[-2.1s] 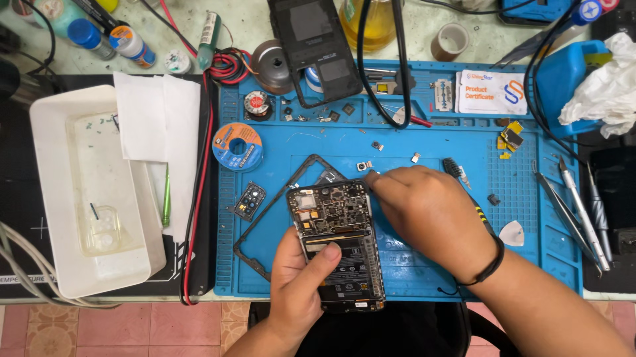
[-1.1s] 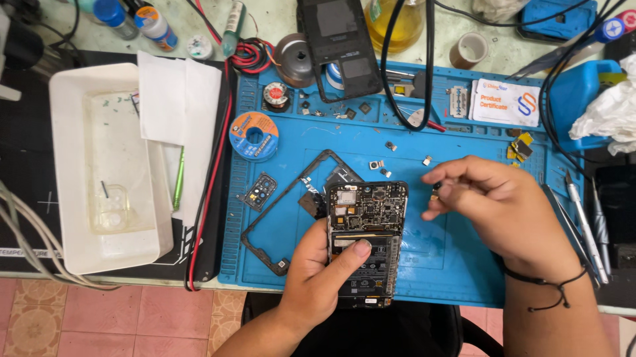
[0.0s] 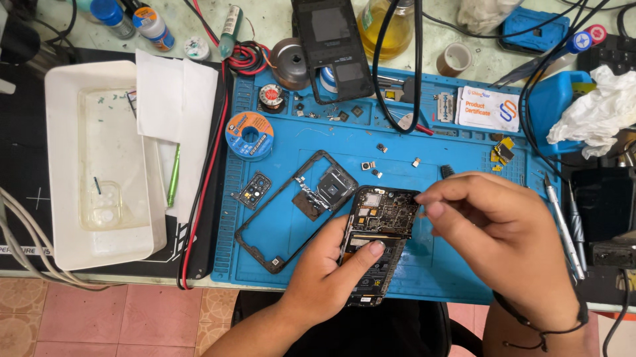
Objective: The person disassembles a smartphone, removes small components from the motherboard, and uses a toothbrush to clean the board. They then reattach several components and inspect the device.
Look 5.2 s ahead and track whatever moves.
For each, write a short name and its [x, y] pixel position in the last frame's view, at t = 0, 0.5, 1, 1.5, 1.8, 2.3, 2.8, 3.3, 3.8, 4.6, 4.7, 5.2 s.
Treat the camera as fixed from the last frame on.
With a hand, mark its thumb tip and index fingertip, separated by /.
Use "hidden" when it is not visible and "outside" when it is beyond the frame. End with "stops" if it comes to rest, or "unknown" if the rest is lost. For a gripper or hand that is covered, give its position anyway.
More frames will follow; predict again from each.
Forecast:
opened smartphone with exposed motherboard: [378, 245] [381, 246] [380, 248] [389, 247] [390, 248] [393, 250] [393, 253] [392, 255] [387, 242] [401, 244] stops
small camera module with copper flex connector: [419, 201] [423, 196] [401, 202] hidden hidden hidden hidden hidden [411, 195] hidden hidden hidden
left hand: [376, 248]/[380, 223] [377, 249]/[381, 222] [379, 251]/[384, 224] [391, 250]/[396, 226] [392, 251]/[401, 226] [391, 254]/[398, 228] [390, 259]/[397, 235] [390, 262]/[398, 237] [389, 243]/[394, 218] [405, 244]/[401, 224] stops
right hand: [432, 208]/[429, 200] [434, 199]/[432, 190] [411, 207]/[406, 199] [411, 202]/[408, 189] [413, 204]/[406, 190] [416, 223]/[404, 204] [408, 219]/[408, 212] [411, 218]/[409, 213] [424, 208]/[429, 181] [423, 202]/[435, 153] [426, 204]/[435, 156] [427, 206]/[425, 160]

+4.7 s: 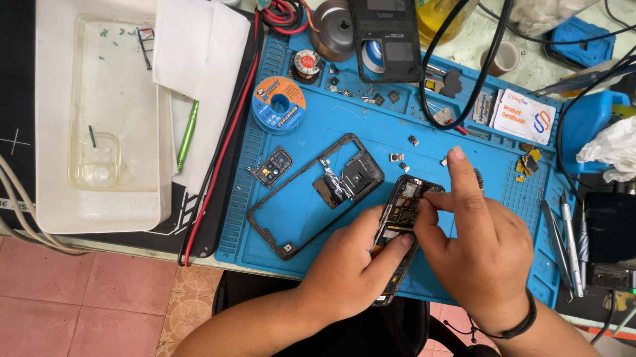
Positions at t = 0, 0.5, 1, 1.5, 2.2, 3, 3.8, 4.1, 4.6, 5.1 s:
opened smartphone with exposed motherboard: [402, 239] [401, 238] [398, 242] [395, 243] [394, 246] [388, 245] [368, 249] [360, 244] [356, 242] [360, 249]
small camera module with copper flex connector: hidden hidden hidden hidden [431, 194] [429, 189] hidden hidden [473, 288] [473, 288]
left hand: [406, 240]/[404, 222] [408, 238]/[406, 218] [408, 245]/[406, 220] [402, 249]/[402, 226] [397, 248]/[400, 227] [393, 246]/[400, 224] [373, 247]/[378, 224] [363, 245]/[367, 223] [359, 241]/[363, 221] [363, 247]/[365, 225]
right hand: [434, 200]/[459, 152] [435, 203]/[451, 155] [435, 199]/[458, 151] [431, 197]/[448, 190] [440, 190]/[447, 178] [434, 186]/[444, 180] [503, 271]/[531, 257] [455, 292]/[465, 270] [486, 284]/[495, 269] [395, 205]/[389, 191]

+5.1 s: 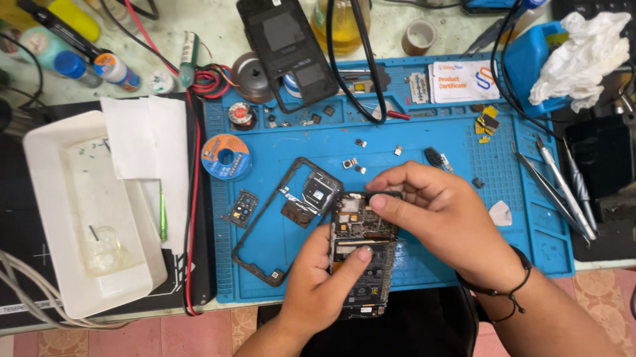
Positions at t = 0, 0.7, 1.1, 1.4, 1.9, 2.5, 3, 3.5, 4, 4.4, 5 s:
opened smartphone with exposed motherboard: [364, 254] [345, 249] [344, 251] [349, 253] [357, 254] [346, 265] [358, 265] [373, 261] [374, 261] [375, 258] [376, 254]
small camera module with silver connector: [397, 151] [397, 151] [397, 150] [397, 150] [435, 178] [438, 203] [446, 198] [462, 191] [467, 188] [465, 186] [467, 181]
left hand: [364, 252]/[364, 229] [343, 245]/[344, 225] [343, 249]/[343, 229] [348, 249]/[348, 228] [357, 251]/[357, 227] [346, 264]/[342, 239] [356, 266]/[354, 241] [370, 264]/[369, 238] [371, 267]/[371, 236] [372, 263]/[371, 237] [374, 259]/[374, 233]
right hand: [379, 204]/[371, 192] [428, 148]/[430, 135] [398, 162]/[401, 159] [409, 156]/[398, 146] [454, 178]/[441, 165] [448, 214]/[441, 198] [462, 209]/[454, 189] [485, 198]/[486, 188] [486, 196]/[488, 184] [486, 194]/[483, 178] [488, 186]/[492, 181]

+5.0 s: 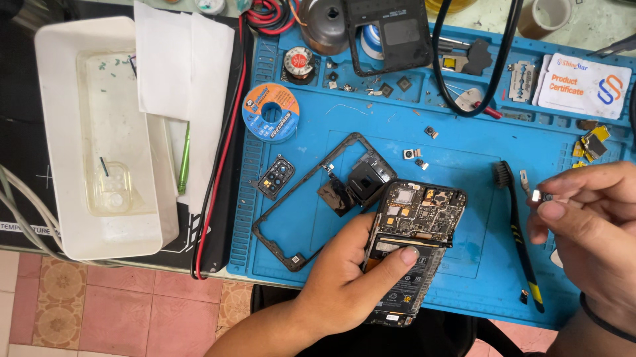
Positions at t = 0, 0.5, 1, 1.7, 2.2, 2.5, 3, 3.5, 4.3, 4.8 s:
opened smartphone with exposed motherboard: [410, 252] [434, 250] [487, 280] [465, 270] [439, 262] [430, 265] [423, 255] [453, 260] [453, 261] [447, 262]
small camera module with silver connector: [539, 196] [539, 193] [514, 191] [572, 205] [539, 230] [536, 258] [524, 265] [517, 307] stops
left hand: [408, 257]/[413, 228] [429, 258]/[436, 226] [474, 290]/[461, 247] [461, 288]/[451, 244] [444, 271]/[431, 229] [438, 276]/[422, 233] [447, 276]/[421, 234] [491, 292]/[452, 236] [493, 298]/[454, 235] [484, 293]/[443, 239]
right hand: [553, 206]/[561, 201] [554, 202]/[562, 197] [527, 200]/[527, 185] [589, 210]/[583, 195] [547, 244]/[559, 223] [530, 268]/[555, 256] [523, 280]/[547, 260] [530, 318]/[535, 298] [533, 327]/[534, 305] [528, 322]/[540, 300]

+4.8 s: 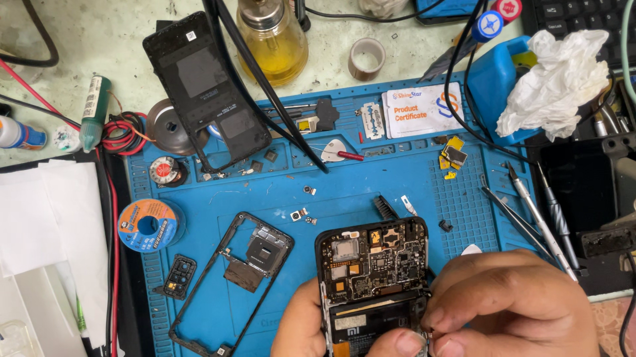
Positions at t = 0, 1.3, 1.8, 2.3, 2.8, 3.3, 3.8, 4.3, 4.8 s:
opened smartphone with exposed motherboard: [376, 297] [382, 293] [383, 292] [318, 300] [350, 311] [380, 314] [372, 311] [392, 336] [392, 334]
small camera module with silver connector: [429, 336] [429, 320] [428, 319] [374, 219] [372, 216] [370, 213] stops
left hand: [409, 321]/[372, 271] [410, 312]/[383, 267] [410, 310]/[381, 263] [327, 298]/[315, 266] [356, 318]/[349, 277] [380, 331]/[378, 285] [372, 322]/[371, 283] outside/[386, 327] outside/[383, 326]
right hand: [443, 345]/[447, 319] [451, 330]/[449, 310] [449, 330]/[446, 309] [384, 228]/[385, 213] [378, 209]/[377, 192] [331, 214]/[332, 199] [389, 190]/[376, 184] [350, 232]/[337, 216] [325, 240]/[320, 224]

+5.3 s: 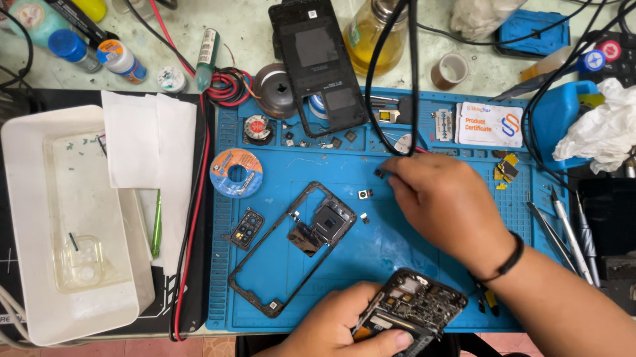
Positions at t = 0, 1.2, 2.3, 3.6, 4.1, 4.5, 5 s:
opened smartphone with exposed motherboard: [407, 317] [371, 305] [367, 307] [398, 302] [398, 301] [398, 301] [407, 304]
small dark camera module: [381, 174] [574, 316] outside [443, 266] [400, 273] hidden hidden
left hand: [402, 341]/[407, 304] [374, 316]/[370, 277] [367, 318]/[368, 280] [405, 311]/[404, 277] [407, 308]/[404, 272] [409, 306]/[406, 262] [413, 314]/[408, 284]
right hand: [392, 183]/[386, 171] [574, 305]/[559, 302] outside [462, 279]/[454, 258] [419, 282]/[423, 260] [395, 279]/[398, 253] [417, 270]/[417, 232]

